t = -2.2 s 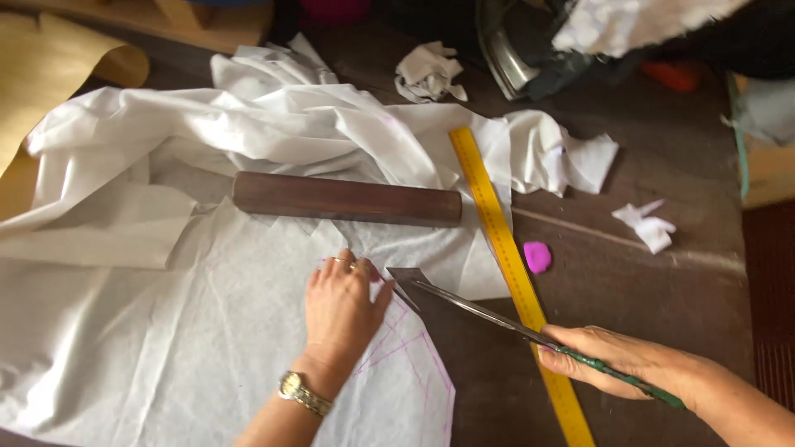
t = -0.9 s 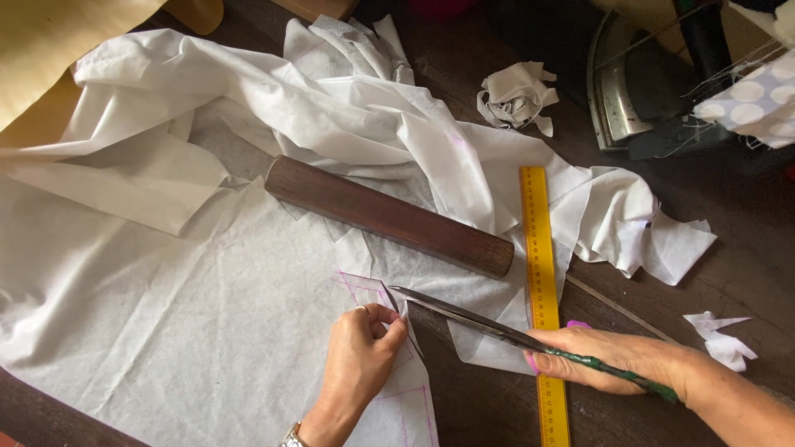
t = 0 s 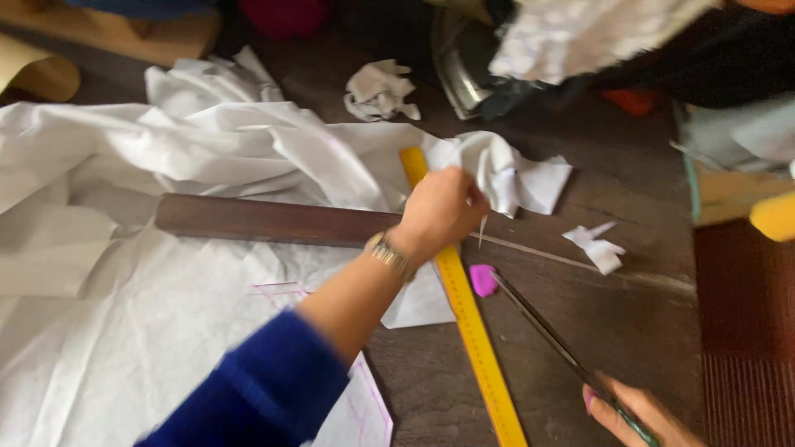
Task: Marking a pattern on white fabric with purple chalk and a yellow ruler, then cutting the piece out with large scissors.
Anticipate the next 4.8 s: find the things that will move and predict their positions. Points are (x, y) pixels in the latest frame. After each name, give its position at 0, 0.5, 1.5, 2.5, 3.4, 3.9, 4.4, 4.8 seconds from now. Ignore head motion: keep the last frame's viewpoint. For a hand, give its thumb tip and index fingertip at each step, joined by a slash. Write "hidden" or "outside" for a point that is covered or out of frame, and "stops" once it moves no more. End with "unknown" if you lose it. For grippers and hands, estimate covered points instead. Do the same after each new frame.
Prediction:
large green-handled scissors: (581, 371) outside outside outside outside outside outside outside
thin white fabric scrap: (482, 228) (514, 214) hidden hidden hidden hidden hidden hidden
left hand: (470, 197)/(461, 207) (504, 209)/(521, 188) outside outside/(334, 426) stops
right hand: (585, 401)/(588, 412) outside outside outside outside outside outside outside

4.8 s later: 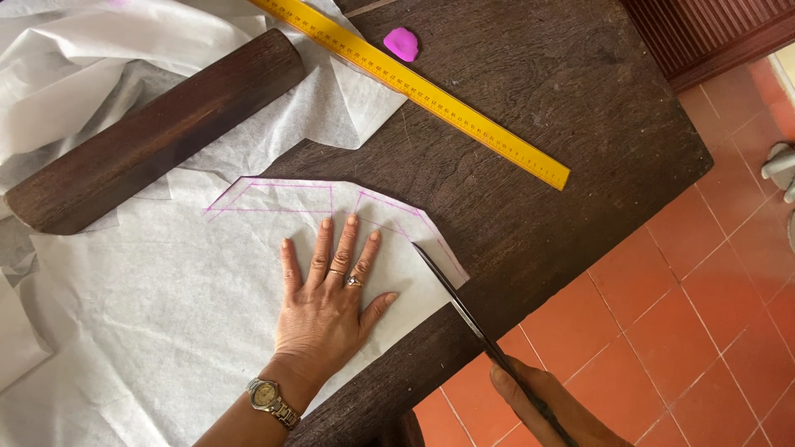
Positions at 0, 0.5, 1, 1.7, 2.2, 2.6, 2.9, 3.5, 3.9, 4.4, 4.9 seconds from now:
large green-handled scissors: (492, 348) (491, 340) (492, 339) (498, 324) (506, 315) (511, 297) (512, 295) (503, 277) (502, 270) (495, 266) (477, 257)
left hand: (397, 295)/(378, 231) (394, 298)/(375, 232) (395, 297)/(376, 233) (392, 299)/(373, 233) (393, 300)/(371, 233) (395, 299)/(377, 233) (395, 301)/(375, 233) (398, 301)/(350, 228) (372, 290)/(312, 231) stops
right hand: (520, 410)/(495, 360) (516, 408)/(487, 352) (510, 413)/(487, 349) (538, 399)/(499, 335) (549, 374)/(505, 320) (509, 309)/(481, 306) (514, 308)/(486, 299) (507, 289)/(484, 282) (504, 278)/(484, 275) (500, 281)/(509, 301) (481, 271)/(469, 278)

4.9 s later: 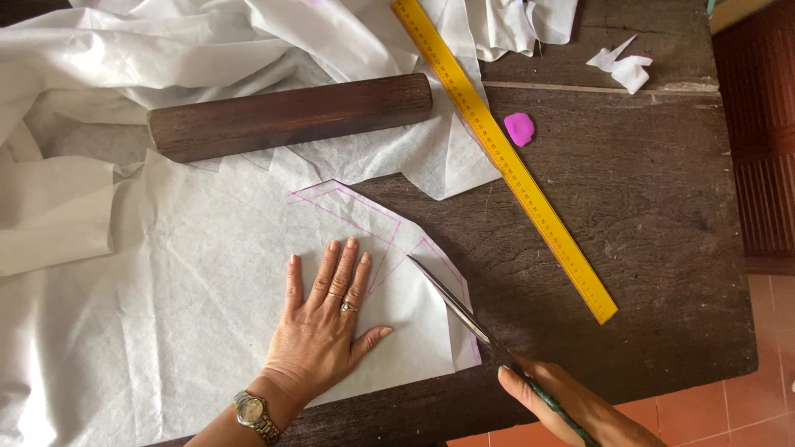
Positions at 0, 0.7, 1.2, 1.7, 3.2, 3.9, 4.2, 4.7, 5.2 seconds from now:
large green-handled scissors: (497, 349) (496, 348) (494, 347) (497, 346) (491, 296) (486, 295) (469, 285) (468, 281) (443, 273)
left hand: (392, 330)/(369, 257) (392, 328)/(368, 254) (392, 327)/(367, 254) (393, 327)/(368, 254) (390, 331)/(360, 254) (389, 331)/(356, 253) (323, 278)/(285, 209) stops
right hand: (497, 367)/(479, 361) (502, 367)/(496, 343) (496, 366)/(487, 343) (497, 363)/(484, 333) (491, 315)/(491, 328) (485, 311)/(506, 329) (463, 300)/(443, 301) (466, 299)/(498, 309) (440, 288)/(466, 301)

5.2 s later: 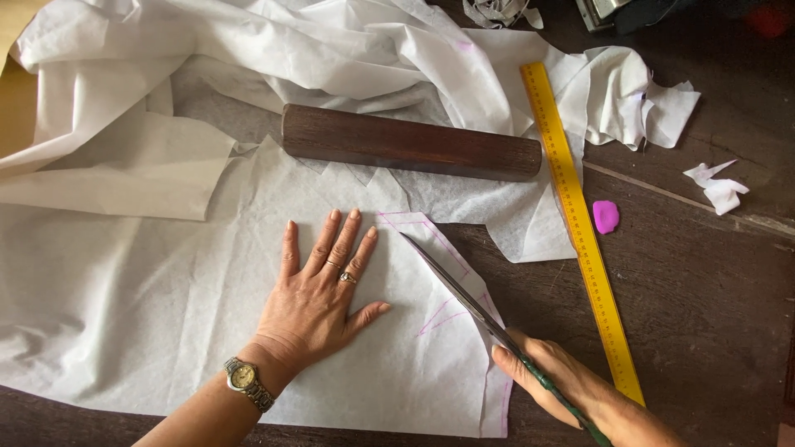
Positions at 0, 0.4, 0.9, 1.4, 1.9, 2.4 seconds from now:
large green-handled scissors: (499, 335) (501, 333) (477, 312) (494, 321) (690, 336) (719, 356)
left hand: (392, 307)/(375, 229) (392, 306)/(375, 229) (392, 305)/(367, 223) (395, 306)/(370, 225) (393, 183)/(402, 132) (444, 173)/(452, 119)
right hand: (495, 351)/(514, 371) (500, 351)/(522, 372) (476, 329)/(498, 351) (501, 357)/(515, 363) (668, 342)/(693, 351) (699, 373)/(728, 370)

